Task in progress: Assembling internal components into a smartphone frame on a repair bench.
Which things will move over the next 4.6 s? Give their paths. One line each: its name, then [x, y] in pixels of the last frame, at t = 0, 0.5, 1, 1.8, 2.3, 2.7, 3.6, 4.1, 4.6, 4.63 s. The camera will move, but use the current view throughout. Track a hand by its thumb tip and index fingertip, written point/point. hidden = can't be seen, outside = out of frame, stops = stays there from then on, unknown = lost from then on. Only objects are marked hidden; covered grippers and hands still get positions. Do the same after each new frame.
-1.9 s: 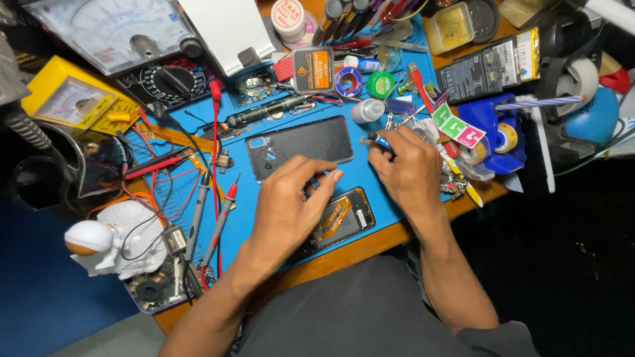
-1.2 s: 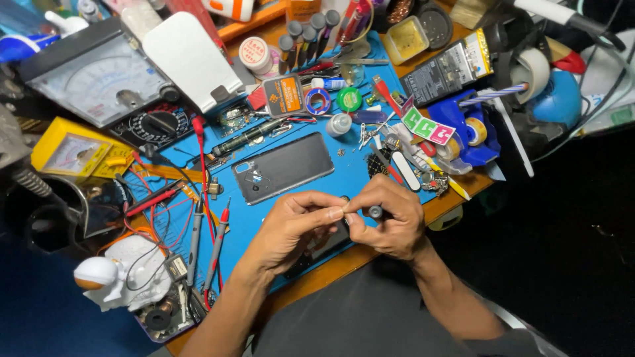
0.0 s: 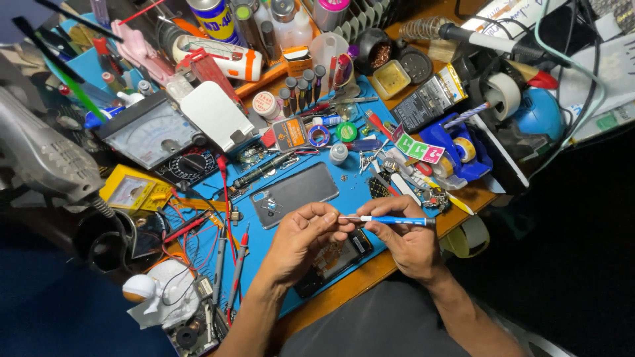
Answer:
blue precision screwdriver: [392, 220] [390, 233] [392, 259] [393, 264] [392, 250] [383, 246] [361, 232] [362, 244] hidden hidden
open smartphone frame with orange flex cable: [333, 260] [333, 260] [333, 260] [333, 260] [333, 260] [333, 260] [329, 253] [311, 250] [318, 254] [319, 255]
left hand: [334, 214]/[338, 214] [336, 217]/[341, 217] [339, 224]/[352, 223] [331, 220]/[363, 220] [310, 210]/[306, 195] [323, 228]/[323, 216] [320, 226]/[320, 216] [356, 244]/[359, 235] [371, 246]/[370, 237] [372, 246]/[371, 233]
right hand: [366, 222]/[373, 213] [356, 232]/[357, 220] [358, 248]/[355, 238] [363, 243]/[364, 237] [362, 245]/[364, 239] [355, 242]/[359, 237] [343, 235]/[341, 230] [346, 246]/[350, 233] [367, 244]/[361, 236] [367, 245]/[363, 236]

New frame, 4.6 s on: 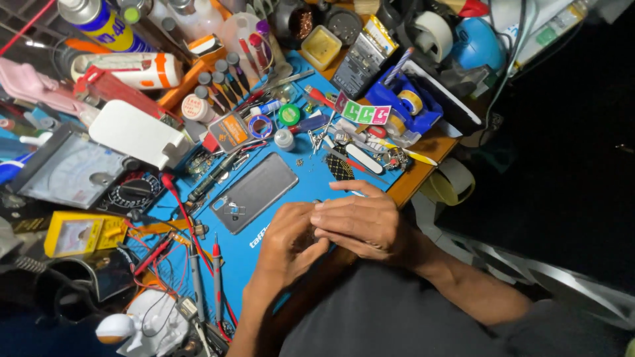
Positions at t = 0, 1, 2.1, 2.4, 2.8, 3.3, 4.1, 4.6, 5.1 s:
blue precision screwdriver: hidden hidden hidden hidden [339, 197] [355, 185] [387, 185] [401, 195] [375, 212]
open smartphone frame with orange flex cable: [271, 258] [307, 259] [304, 245] [306, 247] [304, 241] [294, 241] [305, 237] stops
left hand: [331, 232]/[328, 219] [325, 237]/[324, 227] [328, 243]/[317, 217] [327, 244]/[314, 222] [325, 244]/[311, 220] [343, 242]/[310, 194] [367, 220]/[312, 160] [350, 214]/[315, 168] [366, 217]/[355, 180]
right hand: [317, 234]/[310, 227] [322, 244]/[303, 227] [333, 224]/[307, 229] [331, 225]/[315, 217] [334, 200]/[330, 192] [349, 195]/[351, 160] [384, 194]/[398, 152] [388, 196]/[402, 189] [401, 172]/[415, 158]

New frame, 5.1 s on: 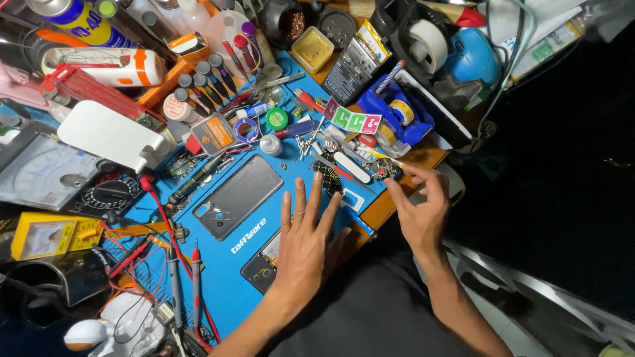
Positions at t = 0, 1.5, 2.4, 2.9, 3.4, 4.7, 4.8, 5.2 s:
clump of small screws and metal parts: [385, 170] [377, 173] [365, 177] [332, 178] [305, 189] [332, 195] stops
small flat dark metal piece: hidden hidden [395, 164] [399, 162] [374, 166] hidden hidden hidden
left hand: [350, 228]/[340, 191] [376, 166]/[375, 156] [366, 175]/[360, 163] [331, 173]/[323, 159] [299, 187]/[291, 176] [327, 193]/[319, 180] [322, 193]/[316, 180] [316, 194]/[311, 182]
right hand: [388, 182]/[404, 169] [387, 178]/[385, 170] [400, 168]/[400, 167] [407, 165]/[407, 158] [383, 172]/[384, 162] [356, 187]/[367, 163] [355, 182]/[363, 167] [350, 172]/[361, 165]

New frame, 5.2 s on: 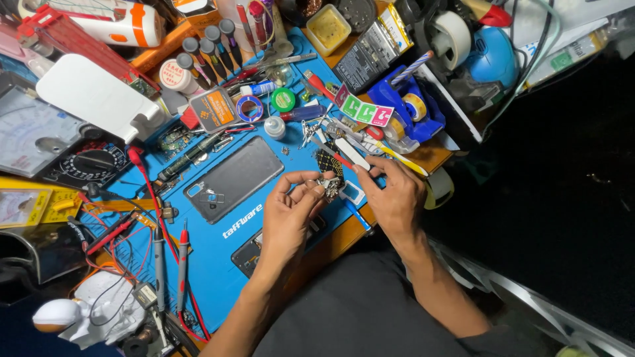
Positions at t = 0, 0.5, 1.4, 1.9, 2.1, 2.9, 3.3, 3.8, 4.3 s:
clump of small screws and metal parts: [330, 186] [328, 186] [344, 191] [370, 183] [370, 178] [374, 179] [373, 186] stops
left hand: [324, 186]/[318, 172] [321, 186]/[315, 172] [336, 190]/[332, 176] [362, 188]/[360, 172] [368, 183]/[365, 167] [366, 177]/[366, 174] [378, 202]/[367, 178] [382, 199]/[385, 163] [376, 196]/[386, 168]
right hand: [357, 165]/[370, 159] [351, 156]/[365, 155] [344, 200]/[337, 178] [368, 193]/[369, 171] [379, 183]/[374, 171] [387, 182]/[375, 172] [381, 195]/[379, 176] [381, 192]/[378, 181] [379, 195]/[378, 185]

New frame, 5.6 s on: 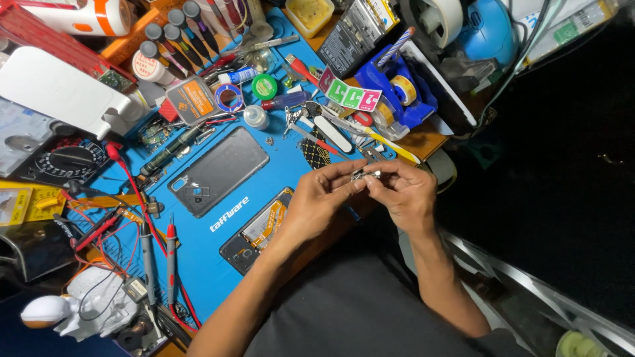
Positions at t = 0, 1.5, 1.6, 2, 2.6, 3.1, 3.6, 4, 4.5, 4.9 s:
clump of small screws and metal parts: [361, 176] [339, 158] [331, 156] [310, 162] [315, 184] [324, 196] [328, 189] [326, 184] [338, 189] [342, 178]
thin red and grey blade tool: [319, 142] [319, 142] [319, 142] [319, 142] [319, 142] [313, 149] [313, 121] [291, 133] stops
left hand: [365, 184]/[367, 161] [339, 162]/[343, 147] [331, 163]/[335, 145] [307, 167]/[312, 147] [312, 190]/[318, 172] [323, 203]/[332, 186] [323, 203]/[332, 187] [322, 197]/[321, 178] [337, 200]/[332, 184] [334, 186]/[331, 174]
right hand: [362, 179]/[365, 167] [363, 173]/[364, 163] [361, 170]/[365, 160] [351, 174]/[359, 162] [352, 154]/[346, 148] [332, 164]/[330, 155] [324, 146]/[323, 128] [335, 158]/[323, 137] [340, 205]/[328, 170] [343, 199]/[338, 172]

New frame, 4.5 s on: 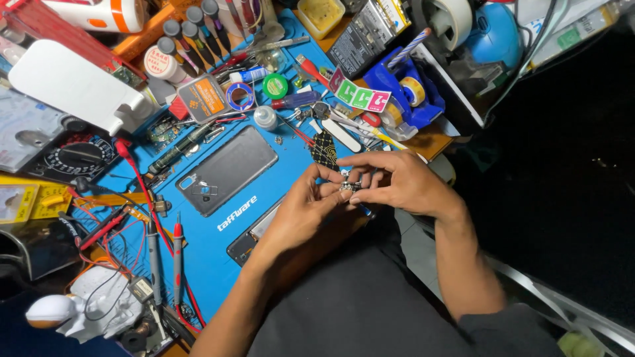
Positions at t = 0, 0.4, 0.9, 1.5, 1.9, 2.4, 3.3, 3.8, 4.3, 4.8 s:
clump of small screws and metal parts: [350, 186] [355, 176] [361, 169] [361, 175] [353, 175] [354, 173] [362, 184] [357, 179] stops
left hand: [350, 198]/[344, 182] [347, 184]/[343, 172] [358, 174]/[348, 166] [359, 180]/[347, 174] [346, 182]/[337, 175] [353, 181]/[341, 173] [363, 193]/[358, 179] [364, 188]/[357, 174] [363, 187]/[357, 174] [354, 184]/[351, 169]
right hand: [353, 202]/[341, 168] [356, 197]/[351, 170] [356, 179]/[357, 159] [359, 185]/[357, 167] [369, 173]/[365, 165] [370, 178]/[359, 164] [364, 193]/[360, 173] [358, 186]/[357, 175] [358, 178]/[358, 166] [366, 174]/[362, 162]

